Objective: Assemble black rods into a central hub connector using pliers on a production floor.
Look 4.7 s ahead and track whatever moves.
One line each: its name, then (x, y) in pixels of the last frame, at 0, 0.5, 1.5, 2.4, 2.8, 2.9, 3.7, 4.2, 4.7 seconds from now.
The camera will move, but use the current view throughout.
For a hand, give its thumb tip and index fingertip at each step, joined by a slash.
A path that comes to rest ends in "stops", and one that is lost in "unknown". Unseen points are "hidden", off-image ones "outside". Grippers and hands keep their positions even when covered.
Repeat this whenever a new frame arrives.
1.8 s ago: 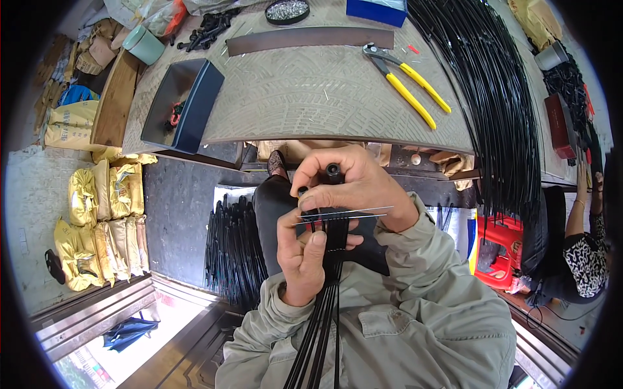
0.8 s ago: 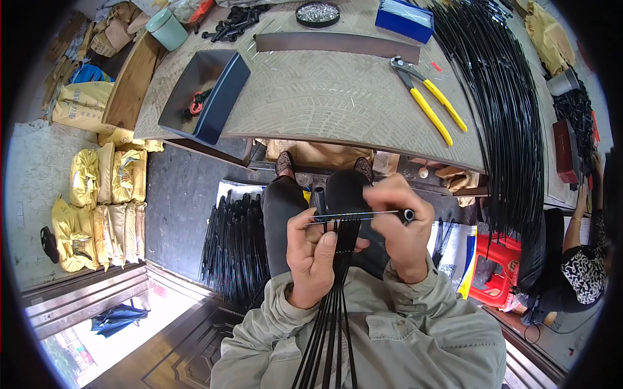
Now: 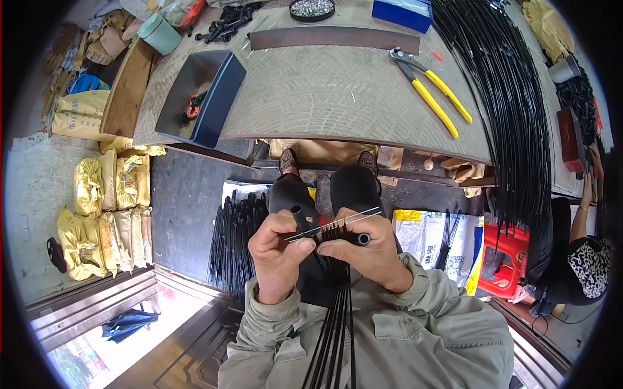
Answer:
bundle of black rods threaded on wire: (340, 282) (337, 286) (332, 278) (333, 280) (330, 281) (331, 281) (326, 283) (329, 285) (333, 282)
black plastic hub sleeve: (360, 238) (342, 242) (369, 173) (313, 193) (313, 193) (320, 188) (297, 193) (257, 210) (251, 216)
narrow black hub tube: (301, 220) (290, 223) (328, 211) hidden hidden hidden hidden hidden hidden
left hand: (313, 242)/(300, 231) (292, 240)/(301, 225) (319, 229)/(325, 211) (326, 232)/(322, 206) (327, 230)/(322, 201) (327, 229)/(322, 201) (299, 232)/(303, 204) (273, 250)/(285, 218) (265, 250)/(276, 214)
right hand: (320, 251)/(322, 236) (307, 250)/(310, 236) (382, 156)/(351, 142) (324, 200)/(290, 148) (323, 202)/(288, 153) (321, 201)/(287, 154) (315, 232)/(340, 164) (303, 238)/(300, 231) (293, 251)/(289, 241)

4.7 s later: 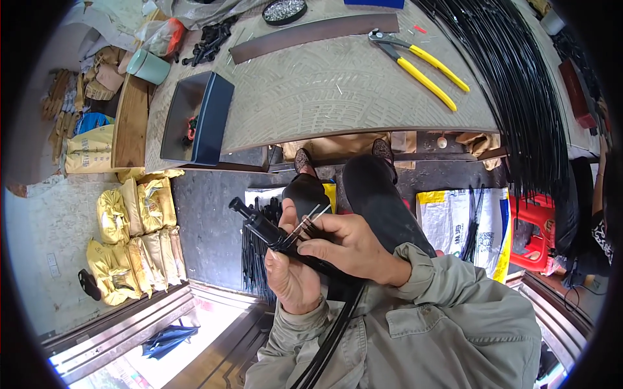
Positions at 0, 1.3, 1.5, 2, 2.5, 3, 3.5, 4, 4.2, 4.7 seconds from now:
bundle of black rods threaded on wire: (346, 278) (233, 280) (233, 281) (230, 275) (229, 278) (231, 276) (228, 284) (230, 287) (231, 290) (231, 295)
black plastic hub sleeve: (259, 223) (234, 255) (230, 257) (224, 255) (220, 262) (226, 258) (225, 266) (229, 273) (227, 278) (221, 285)
left hand: (275, 253)/(284, 217) (250, 274)/(241, 253) (247, 277)/(236, 252) (237, 271)/(235, 247) (237, 277)/(233, 255) (238, 274)/(240, 251) (229, 279)/(250, 254) (234, 286)/(250, 257) (242, 288)/(256, 259) (232, 299)/(248, 266)
right hand: (302, 251)/(298, 242) (272, 266)/(273, 254) (268, 270)/(269, 256) (265, 271)/(268, 255) (267, 273)/(266, 260) (268, 265)/(269, 255) (269, 273)/(267, 263) (270, 273)/(273, 262) (271, 275)/(275, 263) (269, 279)/(270, 268)

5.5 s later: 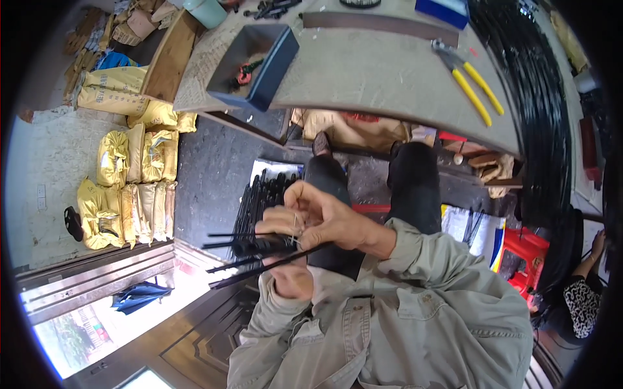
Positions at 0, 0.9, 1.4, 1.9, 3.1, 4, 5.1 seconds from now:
bundle of black rods threaded on wire: (263, 256) (317, 237) (348, 246) (350, 256) (320, 289) (331, 273) (356, 261)
black plastic hub sleeve: (259, 247) (332, 232) (362, 234) (365, 241) (339, 275) (351, 255) (370, 250)
yellow-handled pliers: (465, 75) (458, 126) (435, 227) (417, 234) (419, 279) (417, 259) (421, 244)
left hand: (290, 255)/(292, 230) (352, 227)/(342, 224) (366, 231)/(360, 227) (365, 240)/(359, 223) (363, 309)/(383, 255) (373, 289)/(389, 237) (384, 278)/(392, 225)
right hand: (296, 247)/(287, 210) (445, 142)/(443, 140) (444, 189)/(443, 194) (431, 228)/(430, 215) (428, 311)/(417, 263) (431, 290)/(419, 268) (463, 266)/(437, 243)

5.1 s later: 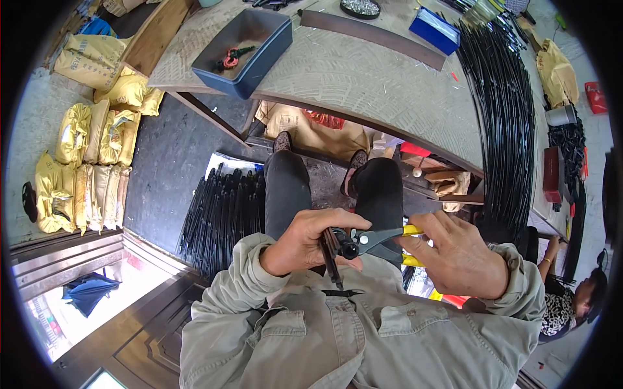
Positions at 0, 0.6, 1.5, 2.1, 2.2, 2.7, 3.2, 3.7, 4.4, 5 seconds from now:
bundle of black rods threaded on wire: (330, 258) (322, 252) (308, 242) (306, 236) (308, 235) (309, 233) (290, 201) (233, 233) (230, 237) (238, 242)
black plastic hub sleeve: (345, 247) (340, 238) (327, 224) (323, 221) (326, 220) (331, 222) (317, 212) (247, 221) (246, 224) (252, 234)
yellow-handled pliers: (397, 243) (393, 252) (370, 231) (371, 220) (378, 218) (381, 237) (343, 253) (354, 186) (355, 204) (335, 185)
left hand: (357, 275)/(368, 223) (348, 274)/(364, 223) (350, 254)/(350, 207) (348, 248)/(351, 201) (351, 247)/(354, 201) (348, 258)/(350, 199) (291, 237)/(346, 190) (305, 216)/(270, 147) (299, 218)/(262, 146) (307, 220)/(261, 149)
right hand: (432, 268)/(409, 244) (404, 266)/(403, 232) (375, 246)/(369, 220) (382, 229)/(379, 211) (394, 225)/(389, 207) (396, 252)/(385, 242) (371, 280)/(348, 301) (365, 182)/(360, 167) (356, 195)/(342, 180) (313, 234)/(317, 204)

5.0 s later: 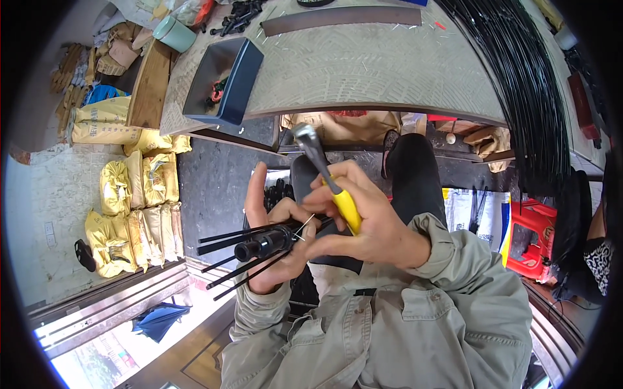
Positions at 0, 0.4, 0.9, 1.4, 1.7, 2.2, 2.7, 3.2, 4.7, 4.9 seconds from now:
bundle of black rods threaded on wire: (251, 255) (250, 254) (243, 248) (243, 249) (247, 253) (255, 262) (258, 266) (252, 240) (234, 237) (237, 225)
black plastic hub sleeve: (263, 245) (266, 242) (254, 232) (255, 233) (262, 238) (288, 248) (286, 253) (270, 226) (258, 214) (262, 203)
yellow-handled pliers: (331, 183) (317, 174) (355, 183) (350, 195) (344, 210) (368, 242) (373, 253) (356, 207) (351, 216) (350, 206)
left hand: (315, 222)/(255, 168) (307, 218)/(245, 175) (299, 217)/(244, 168) (304, 217)/(247, 169) (313, 229)/(268, 175) (323, 274)/(324, 217) (324, 274)/(325, 217) (312, 240)/(307, 197) (242, 235)/(296, 208) (245, 224)/(301, 196)
right hand: (320, 236)/(317, 206) (309, 222)/(315, 207) (355, 177)/(322, 163) (350, 195)/(318, 182) (371, 228)/(344, 208) (394, 253)/(363, 217) (409, 249)/(383, 210) (396, 213)/(374, 194) (372, 232)/(362, 211) (367, 216)/(362, 196)

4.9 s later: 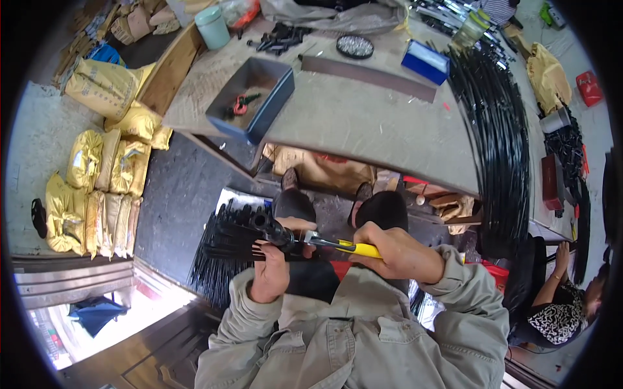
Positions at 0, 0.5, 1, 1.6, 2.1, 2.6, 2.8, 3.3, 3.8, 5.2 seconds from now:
bundle of black rods threaded on wire: (243, 245) (259, 230) (251, 216) (246, 222) (282, 285) (278, 297) (275, 301) (288, 301) (285, 302) (278, 283)
black plastic hub sleeve: (273, 230) (279, 219) (269, 205) (275, 206) (310, 253) (306, 266) (303, 269) (315, 278) (313, 279) (307, 259)
yellow-handled pliers: (346, 246) (368, 36) (355, 31) (363, 99) (359, 186) (389, 217) (396, 245) (396, 251) (398, 232) (382, 217)
left hand: (260, 246)/(305, 231) (268, 221)/(300, 213) (258, 208)/(290, 203) (263, 216)/(295, 203) (297, 272)/(324, 245) (298, 284)/(319, 251) (296, 286)/(317, 252) (311, 283)/(322, 255) (311, 288)/(325, 257) (299, 272)/(319, 247)
right hand: (358, 257)/(358, 239) (372, 51)/(379, 48) (361, 45)/(366, 41) (354, 129)/(346, 137) (341, 248)/(333, 246) (322, 256)/(326, 244) (320, 256)/(327, 246) (321, 257)/(333, 245) (329, 255)/(334, 249) (323, 265)/(326, 253)

